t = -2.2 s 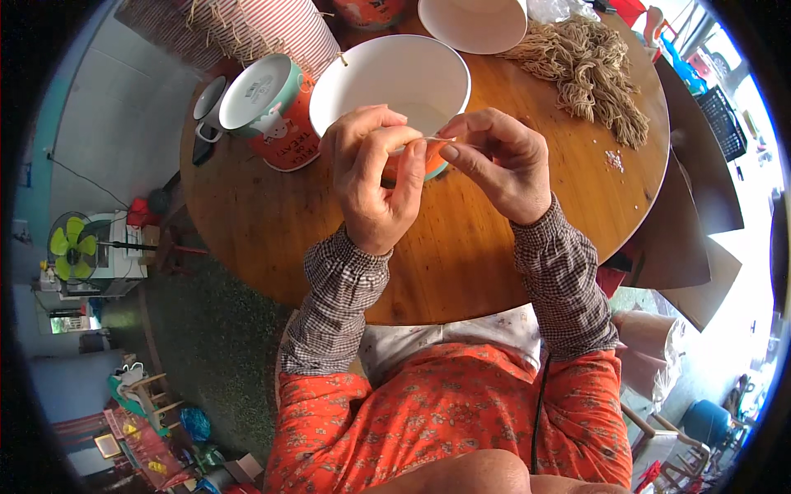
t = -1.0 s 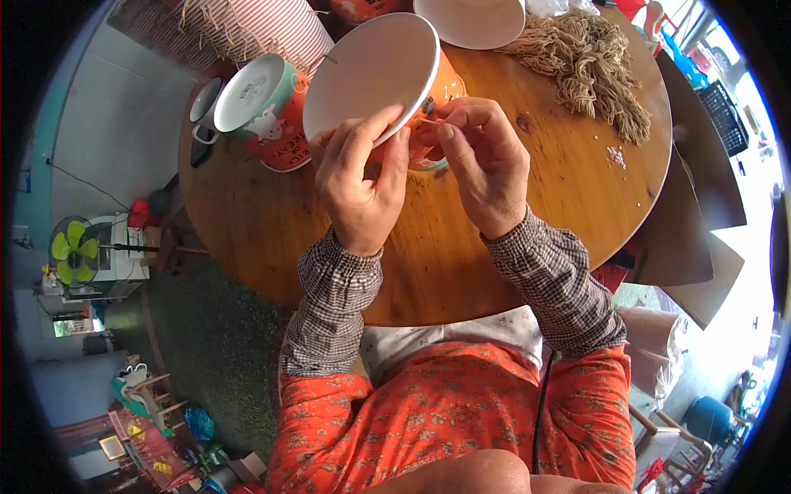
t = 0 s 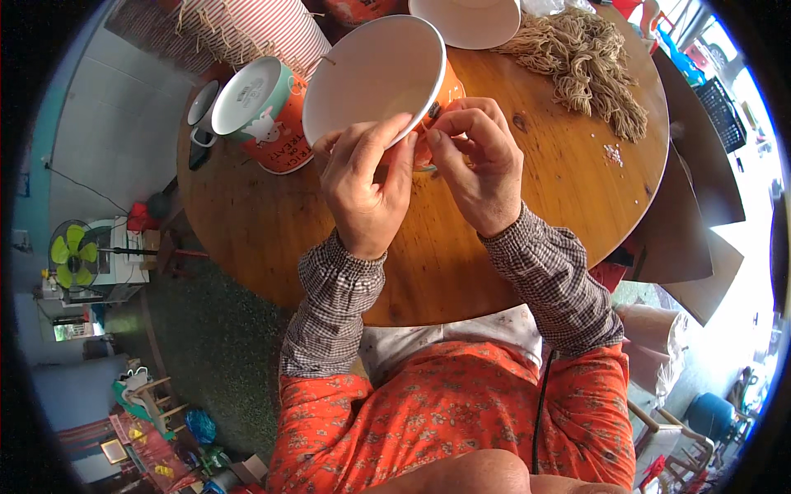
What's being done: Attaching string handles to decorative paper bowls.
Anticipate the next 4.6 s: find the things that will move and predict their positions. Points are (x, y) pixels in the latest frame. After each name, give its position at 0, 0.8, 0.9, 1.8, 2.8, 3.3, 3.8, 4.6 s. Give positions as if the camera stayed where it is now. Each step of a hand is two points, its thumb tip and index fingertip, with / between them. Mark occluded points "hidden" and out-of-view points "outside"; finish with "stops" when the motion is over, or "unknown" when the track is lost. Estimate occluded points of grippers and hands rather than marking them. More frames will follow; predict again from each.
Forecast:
orange and teal paper bowl: (383, 86) (371, 87) (368, 87) (409, 121) (455, 129) (466, 127) (468, 126) (474, 125)
tan twine string: (425, 127) (433, 130) (434, 122) (431, 166) (466, 142) (470, 156) (461, 151) (459, 165)
left hand: (411, 136)/(405, 118) (421, 121)/(427, 117) (420, 124)/(429, 123) (423, 165)/(423, 155) (464, 180)/(468, 184) (469, 193)/(467, 195) (431, 155)/(441, 165) (439, 162)/(438, 161)
right hand: (430, 138)/(437, 128) (438, 128)/(443, 128) (436, 127)/(440, 127) (466, 181)/(467, 162) (503, 124)/(497, 100) (500, 178)/(503, 167) (510, 167)/(510, 152) (477, 173)/(482, 163)

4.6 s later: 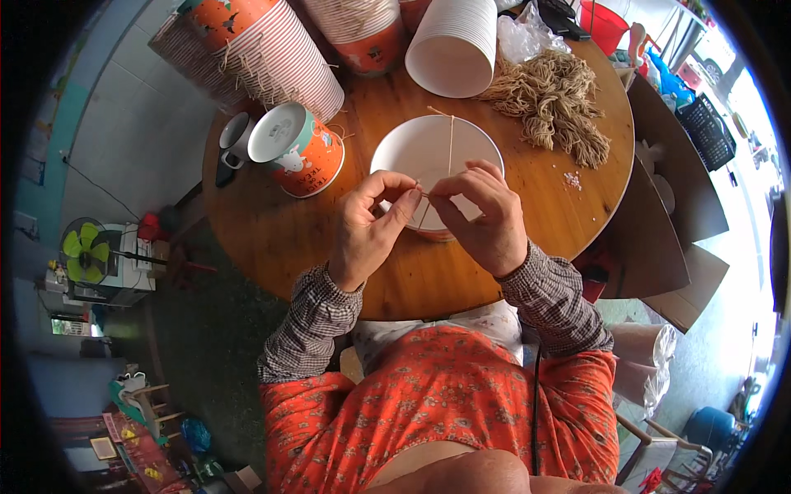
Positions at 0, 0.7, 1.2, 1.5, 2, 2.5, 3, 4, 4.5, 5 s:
orange and teal paper bowl: (438, 168) (439, 170) (444, 166) (445, 161) (448, 166) (447, 170) (446, 183) stops
tan twine string: (428, 195) (428, 202) (442, 173) (444, 171) (447, 184) (449, 197) (447, 202) (453, 204) (457, 206) (461, 202)
left hand: (415, 193)/(415, 192) (420, 203)/(421, 198) (406, 191)/(422, 192) (415, 190)/(425, 188) (429, 196)/(433, 192) (437, 203)/(435, 201) (429, 200)/(441, 201) (442, 207)/(452, 209) (450, 213)/(455, 211) (451, 219)/(447, 212)
right hand: (439, 200)/(441, 193) (442, 201)/(443, 195) (432, 207)/(433, 197) (442, 199)/(441, 192) (449, 198)/(454, 187) (458, 197)/(456, 198) (456, 217)/(454, 206) (469, 201)/(458, 186) (464, 207)/(465, 200) (472, 198)/(474, 190)

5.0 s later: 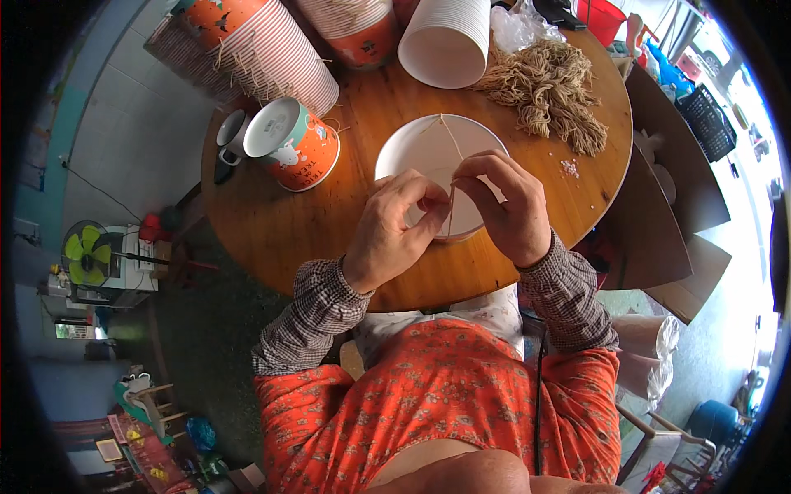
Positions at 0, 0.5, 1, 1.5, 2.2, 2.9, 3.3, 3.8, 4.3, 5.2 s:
orange and teal paper bowl: (442, 170) (443, 164) (441, 166) (437, 169) (438, 174) (435, 181) (444, 191) (450, 177) (428, 152) (299, 137)
tan twine string: (454, 188) (453, 162) (440, 173) (433, 173) (440, 180) (432, 193) (454, 181) (473, 194) (421, 196) hidden
left hand: (444, 206)/(439, 199) (450, 199)/(446, 175) (442, 207)/(443, 190) (437, 198)/(437, 189) (440, 200)/(443, 190) (419, 201)/(419, 199) (419, 237)/(414, 232) (428, 238)/(426, 231) (406, 192)/(405, 180) (290, 188)/(292, 184)
right hand: (465, 183)/(466, 175) (460, 192)/(456, 181) (456, 194)/(452, 182) (455, 185)/(454, 175) (447, 190)/(448, 178) (446, 198)/(444, 188) (495, 131)/(497, 130) (531, 136)/(533, 133) (469, 254)/(457, 218) (491, 243)/(485, 222)

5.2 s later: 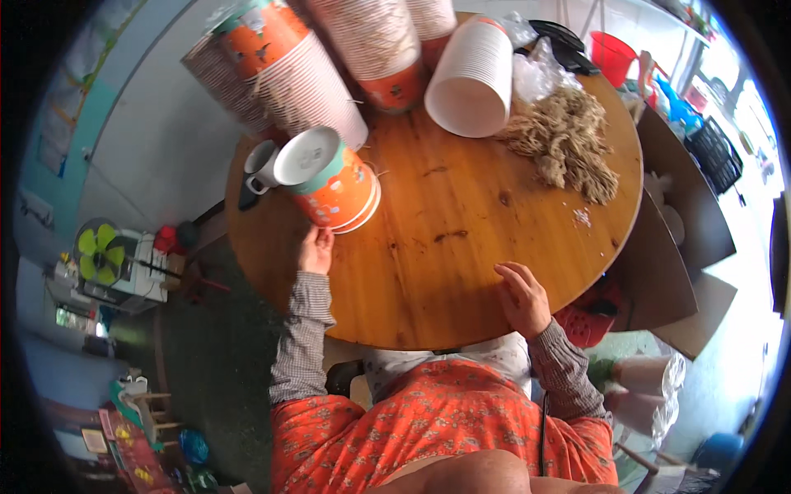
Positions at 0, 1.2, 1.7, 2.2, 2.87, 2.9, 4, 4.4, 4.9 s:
orange and teal paper bowl: (467, 106) (475, 107) (457, 116) (428, 165) (439, 163) (441, 162) (474, 144) stops
tan twine string: hidden hidden hidden hidden (522, 198) (516, 209) (490, 200) (491, 203) (497, 199)
left hand: (313, 224)/(315, 220) (412, 191)/(415, 190) (406, 193)/(409, 190) (388, 185)/(377, 170) (405, 194)/(374, 175) (405, 194)/(373, 175) (407, 200)/(414, 217) (421, 209)/(419, 217) (428, 216)/(429, 214)
right hand: (504, 288)/(500, 269) (494, 79)/(487, 68) (484, 96)/(451, 73) (529, 149)/(525, 139) (499, 243)/(504, 240) (483, 269)/(489, 263) (437, 215)/(438, 214) (433, 219)/(431, 214) (440, 213)/(442, 208)

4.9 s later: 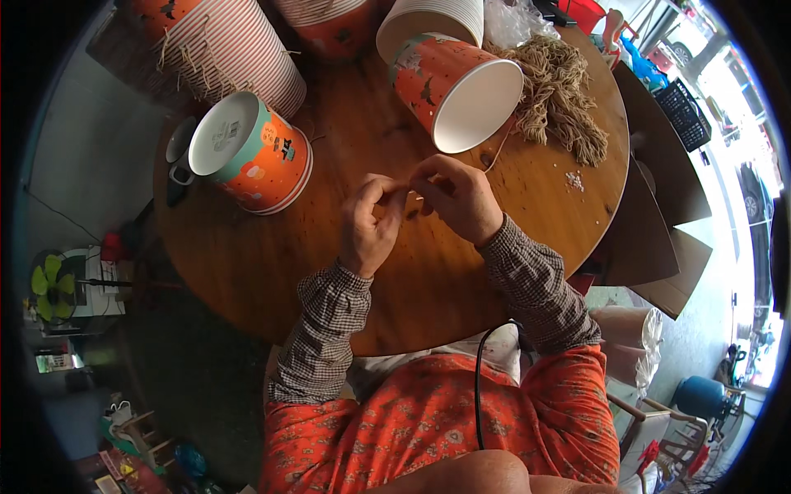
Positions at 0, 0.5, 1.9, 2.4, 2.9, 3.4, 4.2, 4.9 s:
orange and teal paper bowl: (456, 91) (456, 91) (403, 111) (413, 115) (412, 113) (387, 114) (401, 110) (412, 111)
tan twine string: (491, 165) (491, 165) (501, 171) (460, 176) (460, 176) (471, 175) (493, 171) (493, 172)
left hand: (400, 190)/(402, 187) (402, 192)/(396, 190) (401, 171)/(394, 156) (392, 165)/(388, 146) (398, 172)/(382, 133) (399, 172)/(391, 134) (394, 160)/(388, 156) (397, 169)/(395, 143)
right hand: (416, 186)/(418, 179) (417, 191)/(417, 185) (434, 179)/(433, 172) (397, 223)/(395, 219) (398, 227)/(395, 221) (406, 222)/(407, 214) (417, 173)/(418, 165) (415, 192)/(422, 184)

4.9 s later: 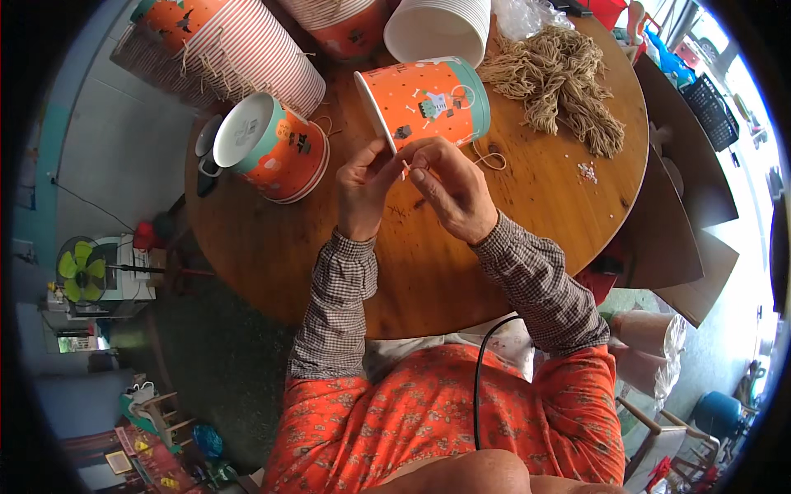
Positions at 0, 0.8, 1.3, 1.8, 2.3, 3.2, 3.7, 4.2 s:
orange and teal paper bowl: (421, 105) (422, 108) (421, 115) (421, 111) (421, 104) (420, 107) (406, 111) (392, 116)
tan twine string: (487, 159) (482, 162) (488, 160) (495, 160) (498, 161) (439, 180) (473, 134) (478, 150)
left hand: (400, 159)/(399, 135) (403, 171)/(406, 146) (390, 163)/(391, 148) (365, 156)/(378, 152) (425, 174)/(421, 154) (425, 174)/(418, 146) (416, 170)/(420, 161) (407, 167)/(410, 160)
right hand: (411, 179)/(418, 172) (410, 195)/(409, 186) (413, 193)/(417, 180) (426, 172)/(428, 171) (431, 162)/(433, 158) (433, 157)/(429, 161) (432, 163)/(434, 164) (423, 171)/(428, 162)

